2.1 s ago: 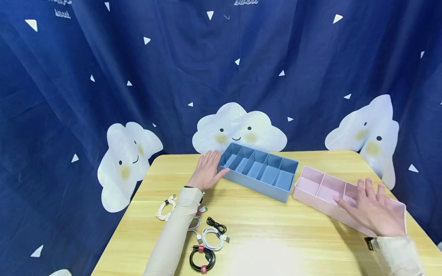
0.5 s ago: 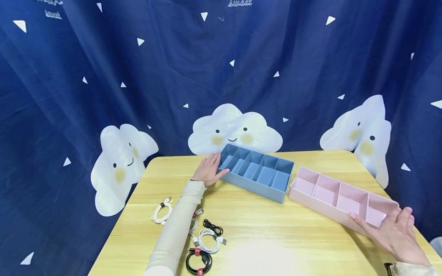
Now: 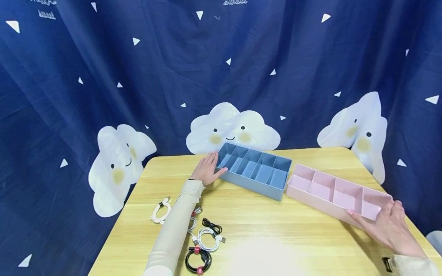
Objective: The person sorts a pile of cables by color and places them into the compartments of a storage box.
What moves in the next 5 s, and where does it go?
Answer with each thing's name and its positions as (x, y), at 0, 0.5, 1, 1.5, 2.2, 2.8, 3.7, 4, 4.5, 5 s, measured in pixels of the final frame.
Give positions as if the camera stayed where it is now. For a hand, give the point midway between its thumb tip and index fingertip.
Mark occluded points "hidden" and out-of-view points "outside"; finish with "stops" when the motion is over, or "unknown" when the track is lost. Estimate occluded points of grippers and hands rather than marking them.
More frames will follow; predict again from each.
blue divided storage box: (252, 171) (252, 171) (249, 172) (245, 172) (238, 174) (232, 176) (226, 177) (225, 177) (222, 179) (218, 180)
pink divided storage box: (336, 196) (333, 194) (329, 192) (324, 190) (316, 188) (311, 186) (304, 184) (301, 183) (297, 182) (292, 180)
left hand: (221, 161) (220, 162) (216, 163) (212, 165) (205, 167) (200, 172) (193, 175) (192, 175) (189, 179) (185, 181)
right hand: (375, 206) (372, 203) (368, 199) (360, 195) (352, 191) (344, 189) (337, 185) (332, 183) (327, 181) (321, 178)

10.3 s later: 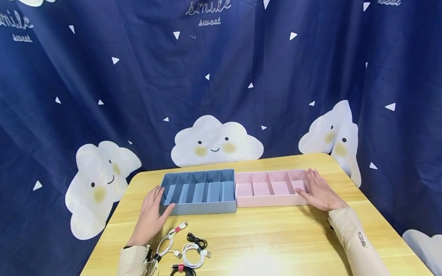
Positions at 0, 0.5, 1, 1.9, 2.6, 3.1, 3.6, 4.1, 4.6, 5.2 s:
white figure-eight cable with black tie: (157, 257) (157, 257) (157, 257) (157, 257) (157, 257) (157, 256) (156, 257) (154, 257) (153, 255) (154, 249)
left hand: (167, 197) (165, 212) (162, 223) (160, 244) (158, 256) (156, 260) (155, 261) (154, 261) (154, 260) (154, 254)

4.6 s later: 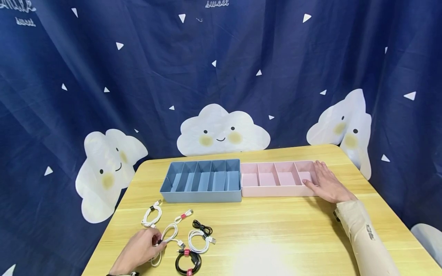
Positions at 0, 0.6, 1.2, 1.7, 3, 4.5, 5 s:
white figure-eight cable with black tie: (160, 242) (160, 237) (171, 223) (178, 216) (189, 202) (200, 188) (203, 183)
left hand: (160, 246) (160, 240) (171, 227) (178, 220) (189, 207) (199, 191) (203, 186)

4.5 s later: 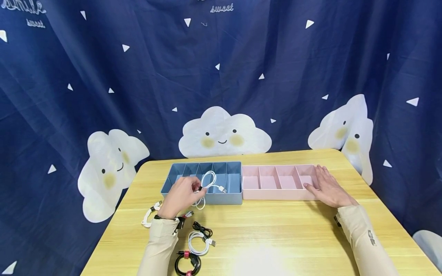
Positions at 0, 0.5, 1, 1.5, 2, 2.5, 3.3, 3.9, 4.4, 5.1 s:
white figure-eight cable with black tie: (201, 189) (205, 184) (208, 180) (213, 176) (220, 170) (223, 168) (230, 166) (234, 165) (236, 165) (239, 166)
left hand: (201, 192) (205, 187) (208, 183) (213, 179) (219, 172) (224, 169) (230, 167) (233, 168) (235, 168) (238, 169)

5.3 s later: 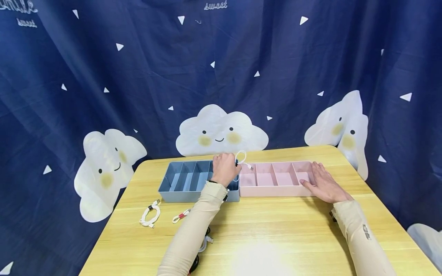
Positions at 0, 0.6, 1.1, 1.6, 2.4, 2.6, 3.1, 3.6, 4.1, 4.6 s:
white figure-eight cable with black tie: (236, 163) (240, 165) (242, 167) (247, 177) stops
left hand: (235, 167) (237, 168) (238, 170) (244, 174) (243, 168) (242, 166) (236, 166) (228, 167) (218, 171) (208, 175)

